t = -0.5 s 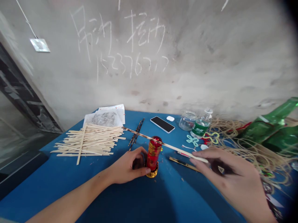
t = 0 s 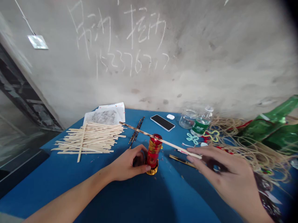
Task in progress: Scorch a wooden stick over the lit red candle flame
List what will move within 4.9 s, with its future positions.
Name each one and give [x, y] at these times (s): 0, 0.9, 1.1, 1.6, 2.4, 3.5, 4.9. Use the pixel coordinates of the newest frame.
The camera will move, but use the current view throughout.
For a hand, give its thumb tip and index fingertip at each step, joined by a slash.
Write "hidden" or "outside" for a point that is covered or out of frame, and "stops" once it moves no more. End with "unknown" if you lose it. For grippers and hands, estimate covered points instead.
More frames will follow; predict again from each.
partly scorched wooden stick: [158, 139] [154, 138] [154, 138] [152, 137] [152, 136] [149, 135] [152, 135]
right hand: [191, 156]/[187, 153] [190, 158]/[183, 152] [190, 159]/[183, 152] [189, 160]/[181, 150] [187, 161]/[181, 155] stops

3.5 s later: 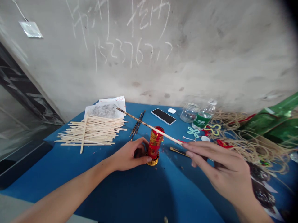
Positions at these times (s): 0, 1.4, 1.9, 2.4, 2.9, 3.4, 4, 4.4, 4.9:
right hand: [191, 151]/[184, 149] [190, 153]/[184, 148] [191, 155]/[185, 150] [191, 152]/[186, 146] [192, 152]/[186, 146] [189, 153]/[185, 149] [189, 153]/[185, 152] [189, 153]/[185, 152] [193, 150]/[190, 151]

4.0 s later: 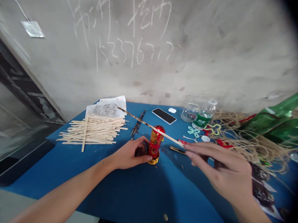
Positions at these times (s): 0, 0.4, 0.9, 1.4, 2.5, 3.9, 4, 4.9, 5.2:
partly scorched wooden stick: [151, 127] [150, 127] [152, 127] [152, 128] [155, 128] [161, 127] stops
right hand: [189, 152]/[185, 150] [189, 151]/[185, 151] [193, 148]/[190, 149] [193, 145]/[189, 146] [195, 145]/[193, 144] [202, 146]/[199, 141] [202, 147]/[199, 143] [201, 150]/[199, 145] [205, 145]/[202, 143]

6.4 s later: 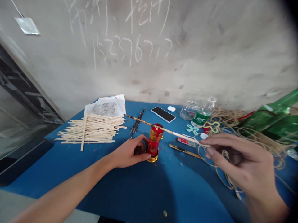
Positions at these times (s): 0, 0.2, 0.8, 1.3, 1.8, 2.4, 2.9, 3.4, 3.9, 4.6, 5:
right hand: [206, 147]/[203, 145] [206, 147]/[203, 145] [204, 149]/[201, 146] [203, 148]/[198, 147] [201, 148]/[196, 146] [203, 146]/[199, 143] [207, 143]/[204, 139] [212, 138]/[209, 135] [214, 138]/[210, 136] [212, 138]/[209, 135] [209, 141]/[207, 138]

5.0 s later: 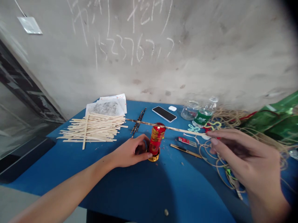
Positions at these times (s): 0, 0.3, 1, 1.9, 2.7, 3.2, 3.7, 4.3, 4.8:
partly scorched wooden stick: [165, 127] [163, 127] [159, 127] [156, 126] stops
right hand: [211, 140]/[209, 137] [206, 142]/[204, 139] [201, 142]/[200, 139] [197, 143]/[196, 141] [196, 143]/[193, 140] [195, 145]/[192, 142] stops

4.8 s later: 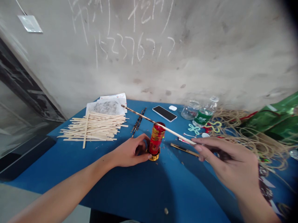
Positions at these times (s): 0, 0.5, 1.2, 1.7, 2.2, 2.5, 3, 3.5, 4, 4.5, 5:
right hand: [195, 145]/[192, 141] [192, 146]/[189, 143] [194, 144]/[190, 143] [193, 144]/[191, 143] [193, 144]/[191, 144] [192, 144]/[191, 144] [194, 144]/[193, 143] [196, 143]/[195, 141] [197, 141]/[197, 141] [198, 140]/[199, 138] [203, 137]/[203, 136]

